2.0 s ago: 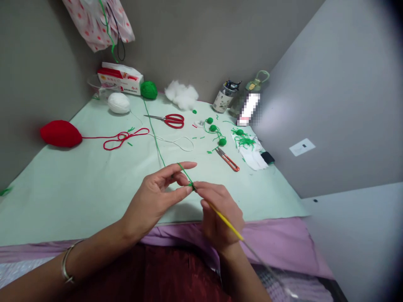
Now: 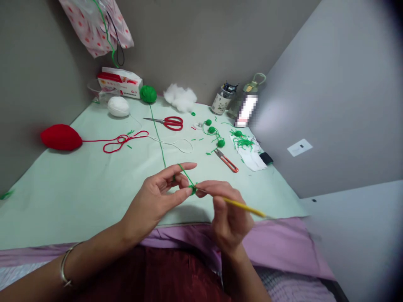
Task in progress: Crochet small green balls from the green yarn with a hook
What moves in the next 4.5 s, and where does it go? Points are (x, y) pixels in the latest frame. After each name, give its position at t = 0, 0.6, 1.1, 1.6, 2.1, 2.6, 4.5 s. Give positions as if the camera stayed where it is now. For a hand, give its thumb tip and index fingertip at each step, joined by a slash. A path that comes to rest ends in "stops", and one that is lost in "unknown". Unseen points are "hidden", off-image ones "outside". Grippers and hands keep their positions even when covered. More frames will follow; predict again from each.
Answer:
yellow-handled crochet hook: (242, 206) (229, 212) (233, 192) (238, 210) (233, 219) (199, 226) (69, 97)
small green crochet piece: (193, 190) (194, 187) (194, 186) (190, 187) (189, 188) (192, 187) (40, 131)
left hand: (196, 188)/(196, 166) (197, 186)/(198, 166) (196, 185)/(197, 167) (191, 186)/(193, 166) (189, 186)/(192, 165) (192, 185)/(193, 167) (78, 127)/(67, 128)
right hand: (213, 197)/(202, 191) (200, 193)/(192, 186) (209, 184)/(202, 182) (211, 197)/(200, 191) (208, 201)/(197, 196) (192, 197)/(184, 189) (249, 195)/(242, 188)

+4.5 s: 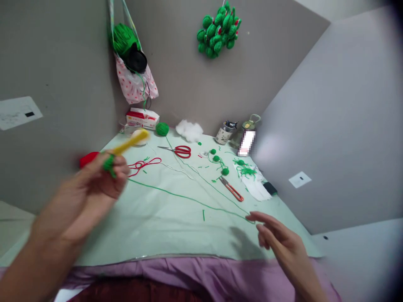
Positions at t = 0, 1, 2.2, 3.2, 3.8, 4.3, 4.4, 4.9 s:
yellow-handled crochet hook: (130, 143) (234, 217) (236, 208) (246, 233) (212, 255) (230, 236) (217, 245) (238, 213)
small green crochet piece: (110, 165) (203, 211) (200, 216) (202, 214) (203, 213) stops
left hand: (130, 162)/(124, 163) (206, 211)/(205, 194) (205, 215)/(209, 199) (203, 212)/(204, 196) (206, 212)/(205, 195) (207, 211)/(206, 192) (206, 208)/(207, 194) (207, 212)/(207, 195)
right hand: (255, 225)/(247, 218) (214, 210)/(209, 207) (227, 207)/(219, 211) (223, 222)/(214, 219) (204, 225)/(199, 215) (208, 217)/(204, 209) (208, 218)/(205, 209) (221, 209)/(215, 208)

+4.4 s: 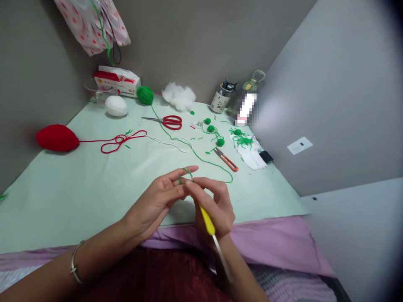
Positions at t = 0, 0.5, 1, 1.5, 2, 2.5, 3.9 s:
yellow-handled crochet hook: (207, 221) (233, 185) (232, 224) (234, 193) (243, 198) (232, 196) (243, 216)
right hand: (198, 192)/(192, 183) (214, 181)/(206, 181) (203, 202)/(193, 194) (214, 188)/(204, 186) (216, 189)/(206, 186) (209, 188)/(201, 187) (213, 202)/(203, 197)

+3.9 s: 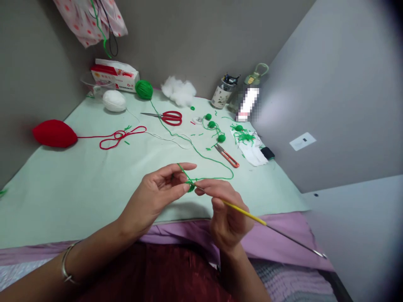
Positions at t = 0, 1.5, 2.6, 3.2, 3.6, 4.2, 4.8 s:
yellow-handled crochet hook: (244, 212) (223, 233) (220, 228) (222, 230) (225, 233) (224, 237) (231, 221)
left hand: (193, 183)/(195, 168) (196, 181)/(192, 155) (196, 178)/(197, 168) (194, 182)/(189, 165) (192, 183)/(189, 159) (189, 175)/(188, 158) (192, 183)/(189, 156)
right hand: (213, 198)/(202, 193) (201, 200)/(196, 192) (201, 203)/(194, 191) (203, 203)/(192, 193) (204, 205)/(194, 195) (203, 211)/(192, 201) (208, 204)/(200, 195)

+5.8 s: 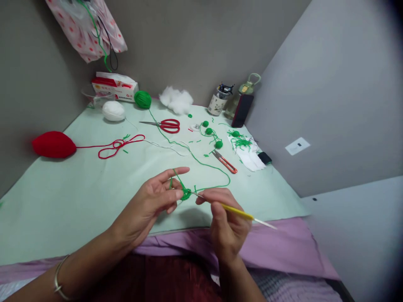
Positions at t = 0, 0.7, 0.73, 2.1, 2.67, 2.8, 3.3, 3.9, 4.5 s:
yellow-handled crochet hook: (237, 211) (244, 239) (246, 241) (226, 208) (226, 216) (237, 203) (227, 196) (233, 217) (229, 203)
small green crochet piece: (185, 194) (186, 196) (186, 197) (188, 206) (184, 198) (179, 195) (187, 197) stops
left hand: (189, 190)/(188, 170) (180, 195)/(189, 177) (180, 196)/(189, 177) (189, 204)/(196, 183) (189, 194)/(195, 177) (185, 192)/(192, 179) (189, 196)/(192, 181) (184, 198)/(191, 183) (188, 194)/(191, 176)
right hand: (212, 201)/(203, 196) (213, 219)/(204, 213) (214, 219)/(204, 213) (205, 203)/(196, 203) (203, 202)/(195, 196) (217, 196)/(208, 194) (211, 191)/(202, 191) (206, 206)/(196, 201) (209, 196)/(199, 197)

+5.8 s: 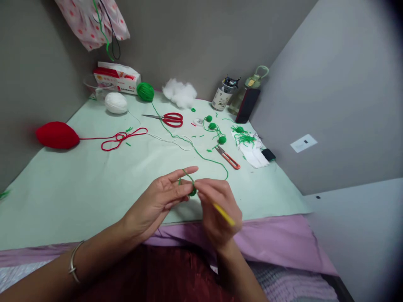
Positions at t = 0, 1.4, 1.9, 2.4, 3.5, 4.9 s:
yellow-handled crochet hook: (224, 215) (243, 192) (236, 187) (249, 197) (206, 238) (237, 184)
right hand: (201, 195)/(195, 186) (223, 186)/(212, 185) (217, 182)/(208, 182) (224, 191)/(211, 191) (196, 205)/(188, 195) (221, 183)/(211, 185)

